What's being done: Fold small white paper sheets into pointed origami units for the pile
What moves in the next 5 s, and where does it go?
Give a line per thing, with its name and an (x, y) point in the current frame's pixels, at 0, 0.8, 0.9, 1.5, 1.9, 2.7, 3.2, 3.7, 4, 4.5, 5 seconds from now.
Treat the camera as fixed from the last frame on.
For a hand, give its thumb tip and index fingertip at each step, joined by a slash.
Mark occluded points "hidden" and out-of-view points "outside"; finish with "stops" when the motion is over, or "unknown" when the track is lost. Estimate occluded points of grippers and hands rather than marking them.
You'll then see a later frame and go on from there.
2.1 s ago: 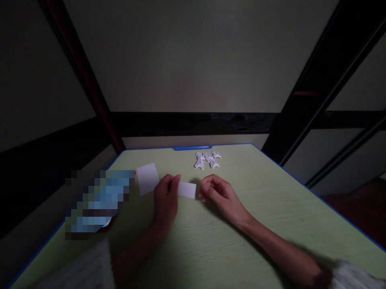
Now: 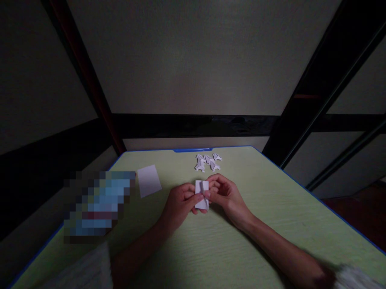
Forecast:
white folded paper sheet: (202, 194) (204, 194) (204, 194) (204, 201) (200, 193) (200, 199) (204, 195) (203, 195) (194, 194) stops
left hand: (205, 195)/(203, 197) (212, 204)/(200, 207) (211, 202)/(204, 207) (209, 198)/(208, 204) (203, 194)/(199, 191) (201, 193)/(198, 197) (199, 189)/(201, 199) (199, 187)/(200, 199) (193, 184)/(192, 196) (190, 183)/(189, 195) (196, 187)/(199, 194)
right hand: (204, 194)/(208, 186) (209, 186)/(205, 203) (210, 184)/(206, 204) (205, 192)/(209, 203) (206, 189)/(209, 196) (205, 186)/(207, 193) (202, 193)/(204, 195) (206, 188)/(203, 189) (203, 197)/(193, 186) (200, 205)/(190, 195) (197, 208)/(189, 201)

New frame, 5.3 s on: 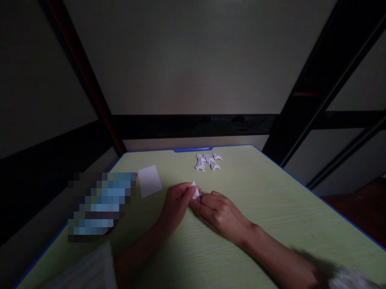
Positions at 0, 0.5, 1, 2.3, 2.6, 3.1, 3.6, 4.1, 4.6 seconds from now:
white folded paper sheet: (195, 193) (200, 209) (200, 210) (201, 190) (201, 190) (203, 194) (206, 198) (203, 193) (205, 195)
left hand: (197, 188)/(202, 193) (204, 193)/(208, 206) (205, 194)/(210, 208) (200, 190)/(200, 188) (200, 189)/(201, 186) (201, 192)/(203, 190) (203, 196)/(203, 195) (200, 192)/(201, 193) (202, 195)/(202, 194)
right hand: (196, 208)/(191, 206) (201, 189)/(201, 193) (201, 193)/(203, 194) (203, 189)/(203, 188) (203, 189)/(204, 188) (207, 184)/(208, 183) (211, 184)/(216, 186) (208, 182)/(209, 187) (209, 185)/(211, 192)

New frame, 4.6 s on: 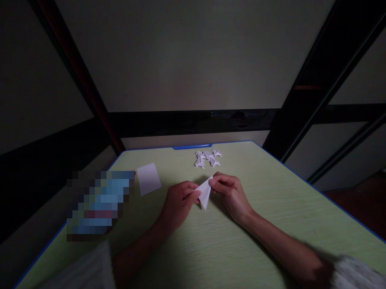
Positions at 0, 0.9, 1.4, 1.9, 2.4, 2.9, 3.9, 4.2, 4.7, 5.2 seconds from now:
white folded paper sheet: (204, 193) (206, 193) (203, 189) (202, 186) (201, 191) (198, 206) (190, 187) (192, 199) (193, 201) (199, 207)
left hand: (202, 192)/(201, 191) (204, 195)/(201, 196) (202, 192)/(200, 195) (190, 184)/(194, 188) (162, 184)/(147, 171) (199, 190)/(195, 203) (196, 188)/(192, 194) (197, 190)/(194, 199) (179, 178)/(183, 189) (198, 192)/(193, 201)
right hand: (209, 182)/(211, 189) (206, 182)/(212, 193) (204, 184)/(212, 195) (205, 182)/(211, 193) (202, 186)/(210, 196) (196, 196)/(200, 206) (197, 188)/(204, 200) (196, 193)/(199, 204) (195, 195)/(203, 205) (198, 197)/(206, 204)

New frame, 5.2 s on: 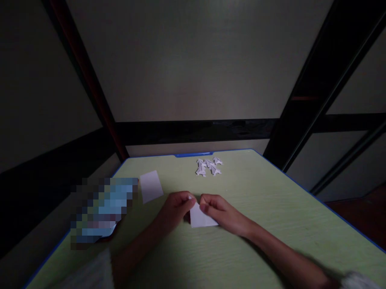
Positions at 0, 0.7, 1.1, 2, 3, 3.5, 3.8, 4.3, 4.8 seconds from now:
white folded paper sheet: (200, 216) (206, 216) (189, 200) (197, 213) (203, 208) (205, 209) (204, 211) (200, 207) (205, 203)
left hand: (199, 201)/(194, 209) (201, 200)/(198, 210) (185, 187)/(183, 201) (200, 195)/(195, 207) (204, 209)/(209, 211) (207, 204)/(207, 213) (207, 203)/(206, 213) (198, 198)/(194, 215) (203, 203)/(202, 220)
right hand: (199, 205)/(207, 213) (205, 206)/(212, 212) (201, 200)/(205, 208) (202, 213)/(199, 212) (203, 201)/(209, 206) (204, 198)/(209, 207) (203, 201)/(208, 208) (200, 201)/(205, 199) (205, 196)/(208, 203)

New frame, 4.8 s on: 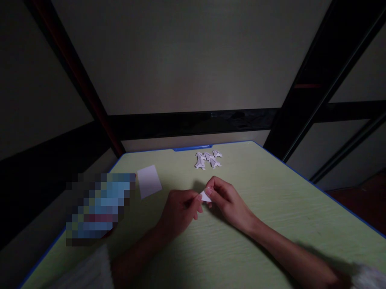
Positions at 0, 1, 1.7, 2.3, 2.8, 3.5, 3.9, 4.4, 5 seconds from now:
white folded paper sheet: (205, 197) (199, 206) (203, 195) (201, 192) (204, 191) (204, 194) (208, 196) (208, 199) (198, 189)
left hand: (202, 196)/(202, 213) (204, 190)/(200, 203) (202, 188)/(197, 205) (200, 188)/(189, 204) (200, 188)/(193, 204) (201, 186)/(202, 202) (206, 192)/(203, 205) (206, 196)/(203, 204) (200, 193)/(197, 188)
right hand: (205, 189)/(208, 196) (204, 197)/(202, 188) (208, 190)/(211, 186) (202, 188)/(216, 203) (207, 188)/(211, 200) (206, 185)/(212, 200) (207, 185)/(214, 198) (205, 185)/(206, 201) (203, 189)/(204, 194)

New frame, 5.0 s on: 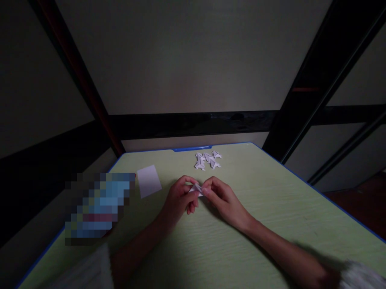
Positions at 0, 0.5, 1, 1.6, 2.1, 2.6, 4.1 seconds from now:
white folded paper sheet: (198, 189) (203, 191) (205, 191) (201, 189) (204, 194) (196, 193) (202, 177)
left hand: (200, 193)/(197, 188) (200, 188)/(200, 189) (209, 202)/(207, 187) (196, 183)/(199, 190) (200, 189)/(199, 180) (192, 181)/(190, 181) (187, 181)/(190, 183)
right hand: (203, 189)/(204, 194) (200, 191)/(204, 198) (205, 186)/(214, 198) (204, 190)/(204, 194) (202, 195)/(203, 197) (202, 192)/(205, 196) (215, 179)/(214, 182)

